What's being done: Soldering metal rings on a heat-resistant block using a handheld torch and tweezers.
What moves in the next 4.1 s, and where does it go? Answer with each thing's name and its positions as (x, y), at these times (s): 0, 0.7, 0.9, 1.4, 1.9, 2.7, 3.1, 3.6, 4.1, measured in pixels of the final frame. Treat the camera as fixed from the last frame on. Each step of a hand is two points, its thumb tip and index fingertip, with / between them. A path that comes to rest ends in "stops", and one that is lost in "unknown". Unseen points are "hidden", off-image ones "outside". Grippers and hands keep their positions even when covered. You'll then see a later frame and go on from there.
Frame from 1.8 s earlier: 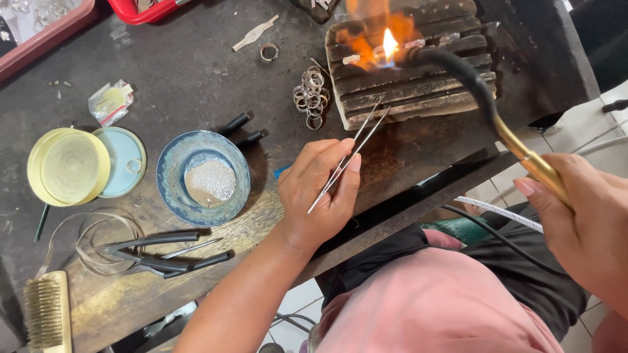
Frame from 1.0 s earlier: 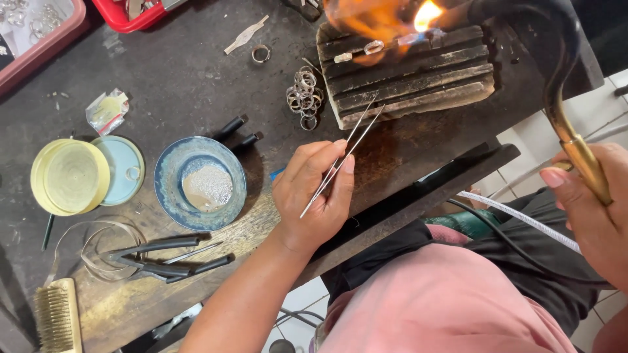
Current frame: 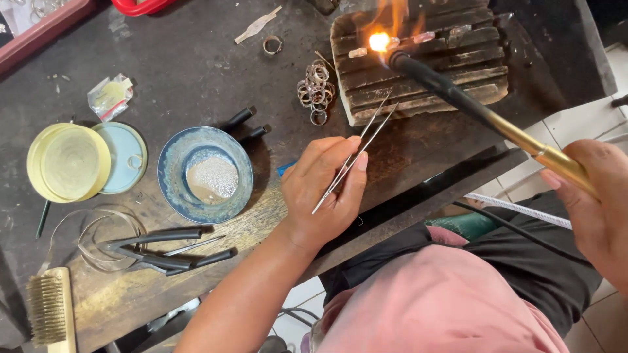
brass gas torch with curved black neck: (500, 125) (543, 71) (570, 72) (580, 89) (598, 96) (575, 101) (516, 116) (507, 81) (569, 122)
right hand: (551, 175)/(564, 174) (555, 139)/(567, 128) (577, 139)/(583, 133) (574, 152)/(582, 150) (590, 164)/(591, 153) (578, 167)/(595, 150) (561, 176)/(574, 161) (546, 149)/(562, 124) (571, 186)/(582, 179)

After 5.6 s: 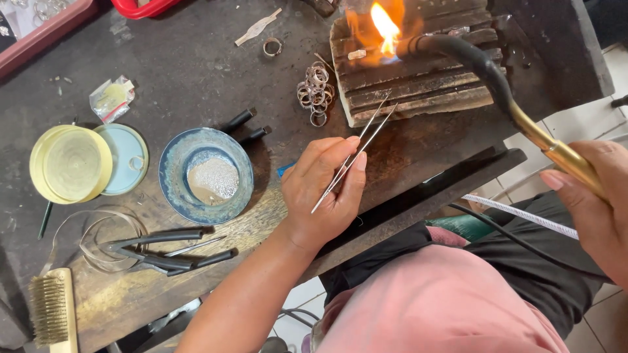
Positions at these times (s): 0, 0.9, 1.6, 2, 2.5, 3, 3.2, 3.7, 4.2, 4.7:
brass gas torch with curved black neck: (516, 114) (558, 102) (565, 119) (545, 125) (495, 106) (547, 115) (571, 118) (522, 126) (531, 86) (559, 119)
right hand: (548, 177)/(561, 155) (559, 171)/(563, 168) (561, 183)/(559, 172) (549, 186)/(551, 184) (527, 163)/(546, 159) (549, 176)/(551, 177) (567, 182)/(566, 169) (537, 188)/(544, 176) (539, 150)/(548, 151) (557, 179)/(565, 174)

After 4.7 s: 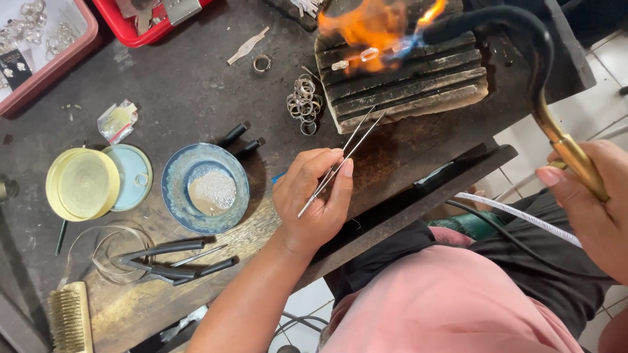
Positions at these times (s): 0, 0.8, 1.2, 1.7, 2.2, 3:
brass gas torch with curved black neck: (541, 112) (463, 104) (523, 96) (582, 108) (511, 120) (518, 108)
right hand: (543, 171)/(552, 166) (510, 155)/(522, 148) (531, 156)/(545, 152) (569, 171)/(576, 166) (532, 178)/(541, 166) (531, 167)/(535, 179)

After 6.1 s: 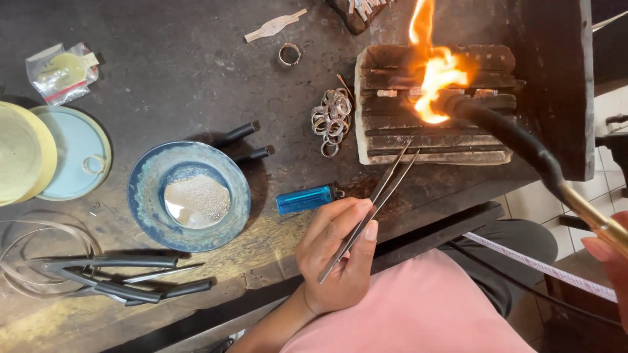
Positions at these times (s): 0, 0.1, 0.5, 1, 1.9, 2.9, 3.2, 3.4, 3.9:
brass gas torch with curved black neck: hidden (553, 189) (547, 184) (539, 177) (505, 170) (508, 174) (524, 174) (519, 178) (499, 179)
steel tweezers: (368, 212) (369, 213) (379, 215) (409, 215) (421, 204) (425, 211) (422, 213) (419, 216) (409, 215)
left hand: (370, 228)/(367, 207) (371, 227)/(368, 208) (378, 229)/(377, 210) (406, 231)/(408, 214) (419, 227)/(419, 205) (420, 229)/(425, 210) (416, 232)/(421, 213) (413, 233)/(417, 214) (403, 233)/(406, 212)

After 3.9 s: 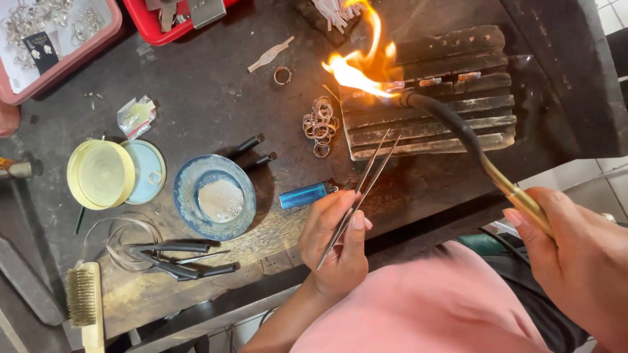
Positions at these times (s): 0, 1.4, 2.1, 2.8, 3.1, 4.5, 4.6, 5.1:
brass gas torch with curved black neck: (487, 165) (589, 151) (574, 162) (565, 159) (566, 160) (619, 154) (588, 166) (521, 167)
steel tweezers: (357, 201) (380, 176) (382, 179) (390, 174) (374, 167) (312, 233) (310, 234) (337, 241)
left hand: (354, 217)/(353, 198) (387, 187)/(379, 171) (388, 190)/(380, 175) (395, 184)/(389, 169) (382, 178)/(371, 161) (317, 244)/(308, 227) (315, 243)/(306, 227) (338, 251)/(339, 233)
right hand: (521, 214)/(526, 203) (575, 211)/(576, 210) (568, 214)/(569, 219) (563, 217)/(567, 223) (562, 215)/(562, 218) (586, 221)/(597, 227) (575, 226)/(586, 226) (521, 230)/(535, 235)

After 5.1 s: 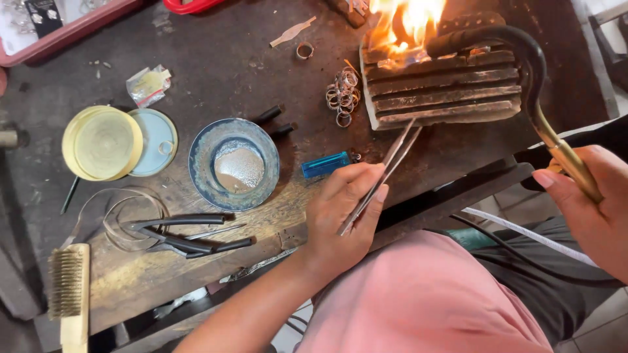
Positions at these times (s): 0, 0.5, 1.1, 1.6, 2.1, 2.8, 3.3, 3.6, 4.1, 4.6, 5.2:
brass gas torch with curved black neck: (537, 116) (528, 123) (522, 139) (520, 142) (487, 139) (481, 134) (492, 134) (463, 118) (511, 132) (494, 134) (506, 126)
steel tweezers: (380, 178) (391, 197) (384, 190) stops
left hand: (381, 188)/(383, 170) (390, 207)/(397, 190) (385, 198)/(387, 182) stops
right hand: (541, 173)/(551, 179) (527, 184)/(536, 186) (519, 195)/(527, 194) (519, 196)/(526, 200) (511, 194)/(525, 199) (504, 198)/(533, 208) (513, 194)/(534, 206) (496, 178)/(526, 197) (518, 192)/(538, 208) (515, 192)/(537, 203) (520, 183)/(541, 195)

